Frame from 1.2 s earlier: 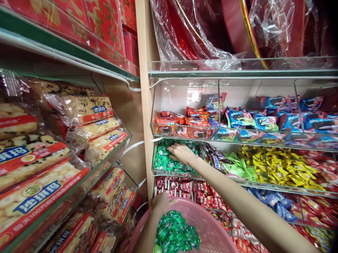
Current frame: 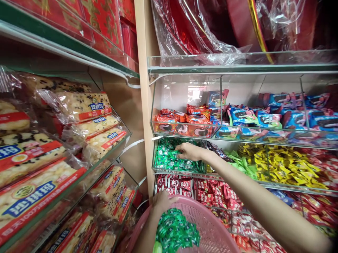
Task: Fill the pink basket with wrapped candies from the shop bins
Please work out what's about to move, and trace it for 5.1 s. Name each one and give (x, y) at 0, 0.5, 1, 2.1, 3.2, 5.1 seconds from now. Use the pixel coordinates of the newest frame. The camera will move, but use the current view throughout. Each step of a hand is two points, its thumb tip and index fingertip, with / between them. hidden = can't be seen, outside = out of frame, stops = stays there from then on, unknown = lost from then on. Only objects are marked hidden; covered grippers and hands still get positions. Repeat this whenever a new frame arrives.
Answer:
pink plastic basket: (183, 229) (183, 230) (183, 230) (184, 233) outside outside
right hand: (177, 157)/(175, 155) (174, 162)/(170, 151) (172, 160)/(168, 151) (173, 162)/(170, 156) (185, 205)/(183, 201) unknown

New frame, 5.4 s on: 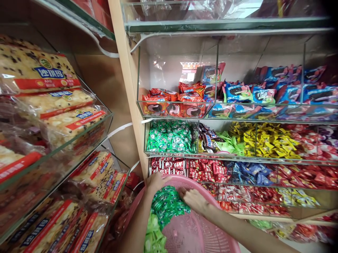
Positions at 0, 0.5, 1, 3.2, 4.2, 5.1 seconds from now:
pink plastic basket: (181, 219) (181, 216) (180, 210) (180, 217) (180, 214) (178, 206)
right hand: (187, 195)/(180, 194) (173, 161)/(177, 161) (175, 141)/(178, 141) (185, 191)/(180, 189) (171, 163)/(171, 164) (163, 138)/(166, 138)

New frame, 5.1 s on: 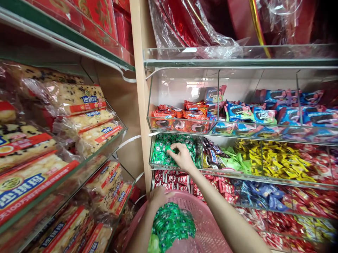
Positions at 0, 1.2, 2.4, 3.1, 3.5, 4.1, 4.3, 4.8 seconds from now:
pink plastic basket: (182, 226) hidden (185, 243) (185, 243) (185, 242) (184, 239) (184, 238) (183, 231)
right hand: (169, 151)/(171, 150) (169, 155)/(167, 149) (185, 222)/(180, 222) (186, 227)/(182, 222) (186, 225)/(184, 219) (180, 220)/(182, 212) (173, 194)/(175, 191) (165, 150)/(158, 149)

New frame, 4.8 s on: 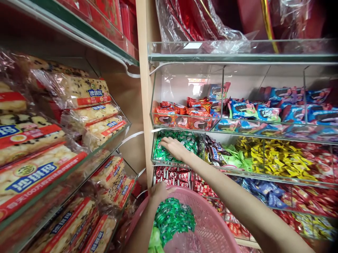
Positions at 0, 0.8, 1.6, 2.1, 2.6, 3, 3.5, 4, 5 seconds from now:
pink plastic basket: (183, 225) (183, 223) (184, 224) (183, 223) (184, 225) (184, 228) (185, 236) stops
right hand: (166, 146)/(159, 145) (164, 148)/(164, 148) (163, 155)/(160, 151) (161, 153)/(160, 151) (163, 154)/(161, 148) (163, 154)/(162, 151) (179, 189)/(177, 187) (190, 203)/(184, 201) (188, 209)/(183, 203)

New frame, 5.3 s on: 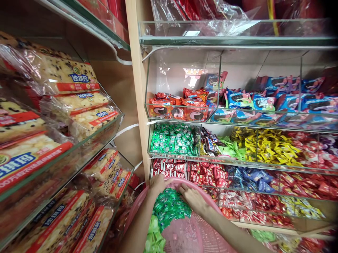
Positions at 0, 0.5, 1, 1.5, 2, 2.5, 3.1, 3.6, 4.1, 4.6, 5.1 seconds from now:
pink plastic basket: (181, 220) (180, 218) (180, 213) (180, 211) stops
right hand: (183, 194)/(179, 190) (174, 181)/(176, 181) (185, 141)/(179, 141) (180, 140)/(173, 139) (178, 145)/(168, 141) (175, 148)/(170, 149) (176, 141)/(173, 141) (173, 143)/(169, 141) (171, 147)/(163, 145) (171, 144)/(164, 140) (172, 150)/(165, 148)

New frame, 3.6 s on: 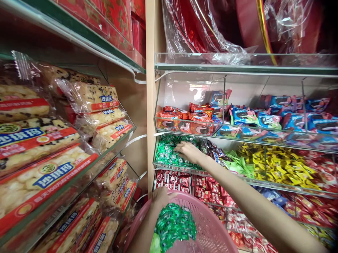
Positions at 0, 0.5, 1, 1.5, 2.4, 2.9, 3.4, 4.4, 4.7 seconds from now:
pink plastic basket: (183, 227) (183, 228) (184, 228) (183, 227) (183, 228) (184, 232) (185, 244) stops
right hand: (179, 155)/(175, 152) (177, 159)/(169, 156) (177, 156)/(170, 151) (178, 162)/(171, 160) (171, 155)/(167, 152) (170, 156)/(166, 152) (182, 199)/(176, 192) (184, 224)/(182, 219) (183, 222)/(182, 219)

